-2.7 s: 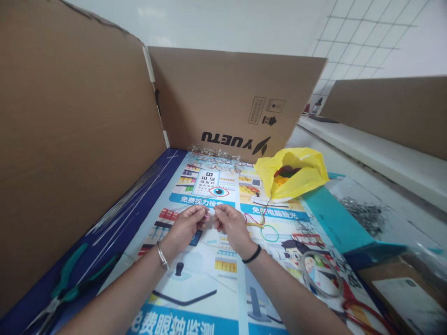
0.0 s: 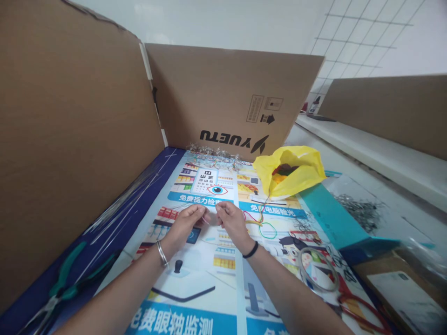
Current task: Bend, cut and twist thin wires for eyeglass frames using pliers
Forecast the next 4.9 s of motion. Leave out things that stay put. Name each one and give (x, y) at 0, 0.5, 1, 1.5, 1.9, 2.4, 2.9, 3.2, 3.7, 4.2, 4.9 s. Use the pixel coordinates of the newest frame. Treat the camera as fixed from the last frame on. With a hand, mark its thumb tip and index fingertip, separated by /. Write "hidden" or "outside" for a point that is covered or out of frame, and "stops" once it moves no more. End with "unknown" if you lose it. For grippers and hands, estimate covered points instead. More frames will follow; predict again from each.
thin bent wire piece: (212, 212) (213, 212) (215, 210) (211, 209) (210, 210) (209, 214) (195, 209) hidden hidden hidden hidden
left hand: (205, 208)/(208, 214) (207, 210)/(210, 213) (209, 211)/(211, 214) (206, 209)/(208, 214) (204, 212)/(205, 215) (203, 220)/(203, 210) (186, 212)/(194, 213) (117, 236)/(123, 239) (131, 280)/(137, 271) (138, 273)/(133, 278) (147, 254)/(148, 257)
right hand: (217, 205)/(216, 208) (218, 205)/(217, 208) (220, 205)/(218, 208) (219, 207)/(217, 207) (218, 213)/(216, 207) stops

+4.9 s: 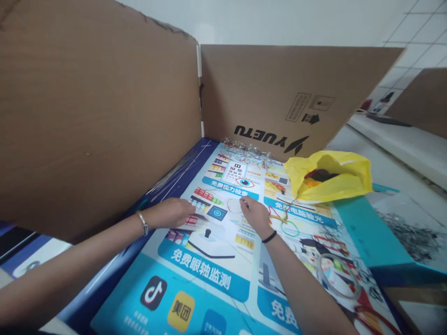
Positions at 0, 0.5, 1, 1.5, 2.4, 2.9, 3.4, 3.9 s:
thin bent wire piece: hidden (216, 200) (218, 205) (217, 206) stops
left hand: (189, 217)/(189, 219) (215, 201)/(213, 201) (215, 208)/(214, 210) (217, 209)/(215, 212) stops
right hand: (243, 202)/(241, 202) (244, 200)/(242, 201) (244, 201)/(242, 201) (240, 228)/(240, 227) (278, 239)/(279, 247) (262, 253)/(259, 254) (270, 253)/(269, 255) (266, 240)/(266, 241)

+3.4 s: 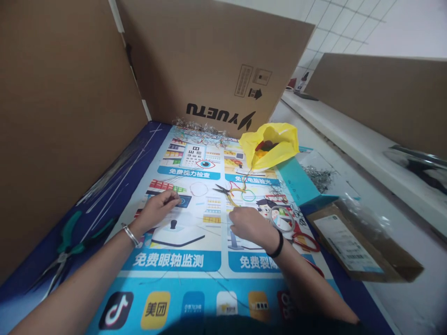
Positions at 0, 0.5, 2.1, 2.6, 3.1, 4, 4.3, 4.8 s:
right hand: (235, 221)/(234, 223) (230, 212)/(230, 213) (237, 220)/(233, 222) (237, 223)/(234, 226) (229, 277)/(235, 271) (248, 245)/(247, 246) (235, 224)/(233, 231) (235, 252)/(238, 252)

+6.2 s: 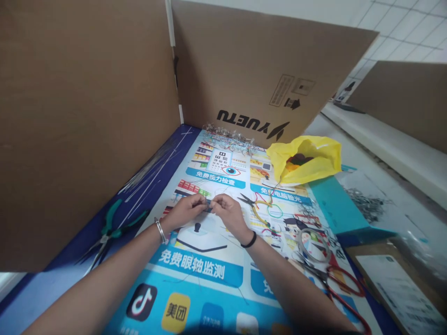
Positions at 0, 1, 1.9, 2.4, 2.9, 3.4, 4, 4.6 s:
red-handled scissors: (328, 278) (328, 278) (328, 278) (328, 278) (328, 278) (342, 293) (354, 286) (354, 286)
yellow-handled pliers: (254, 205) (254, 205) (254, 205) (254, 205) (254, 205) (254, 205) (255, 204) (271, 193)
left hand: (205, 205)/(204, 210) (207, 209)/(208, 213) (206, 209)/(211, 214) (211, 213)/(215, 216) (212, 208)/(211, 215) (206, 202)/(206, 203) (210, 203)/(207, 207) (210, 204)/(207, 209)
right hand: (213, 204)/(213, 204) (214, 206)/(210, 202) (221, 202)/(216, 205) (217, 209)/(211, 213) (225, 212)/(222, 203) (329, 241)/(324, 247) (264, 216)/(262, 219) (269, 211)/(268, 213)

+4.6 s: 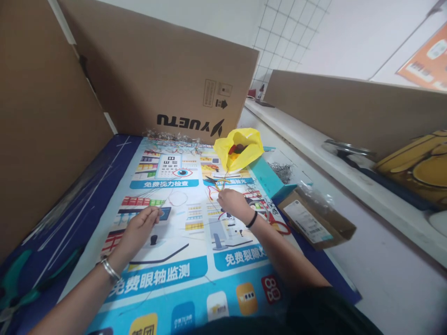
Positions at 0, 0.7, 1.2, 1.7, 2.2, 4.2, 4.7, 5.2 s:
red-handled scissors: (275, 225) (275, 225) (275, 225) (275, 225) (275, 225) (271, 236) (276, 238) (286, 242)
thin bent wire piece: (161, 208) (162, 209) (162, 209) (161, 210) (162, 208) (166, 211) (170, 212) (206, 205)
right hand: (220, 199)/(221, 200) (221, 214)/(220, 215) (221, 226)/(220, 227) (222, 223)/(221, 221) (229, 224)/(229, 222) (284, 224)/(283, 226) (281, 244)/(271, 228) (286, 249)/(275, 233)

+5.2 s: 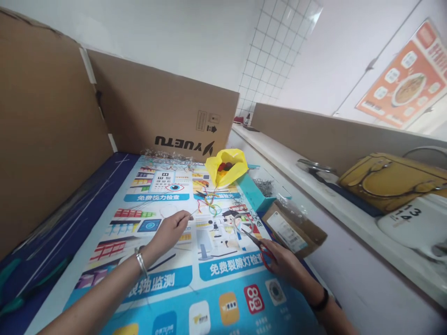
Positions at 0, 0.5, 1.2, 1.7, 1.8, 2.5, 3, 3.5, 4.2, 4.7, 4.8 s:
red-handled scissors: (261, 246) (265, 216) (268, 203) (272, 199) (273, 198) (272, 226) (260, 264) (249, 260) hidden hidden hidden
thin bent wire piece: (193, 213) (237, 194) hidden hidden hidden hidden (136, 213) (133, 221) (150, 231) hidden hidden
left hand: (189, 218)/(192, 223) (235, 196)/(236, 202) (245, 197)/(244, 204) (248, 194)/(249, 200) (253, 189)/(252, 194) (229, 193)/(227, 199) (137, 213)/(140, 218) (129, 219)/(131, 221) (151, 231)/(153, 241) (82, 225)/(85, 227) (62, 228)/(65, 228)
right hand: (266, 257)/(257, 242) (257, 215)/(253, 216) (258, 204)/(254, 207) unknown

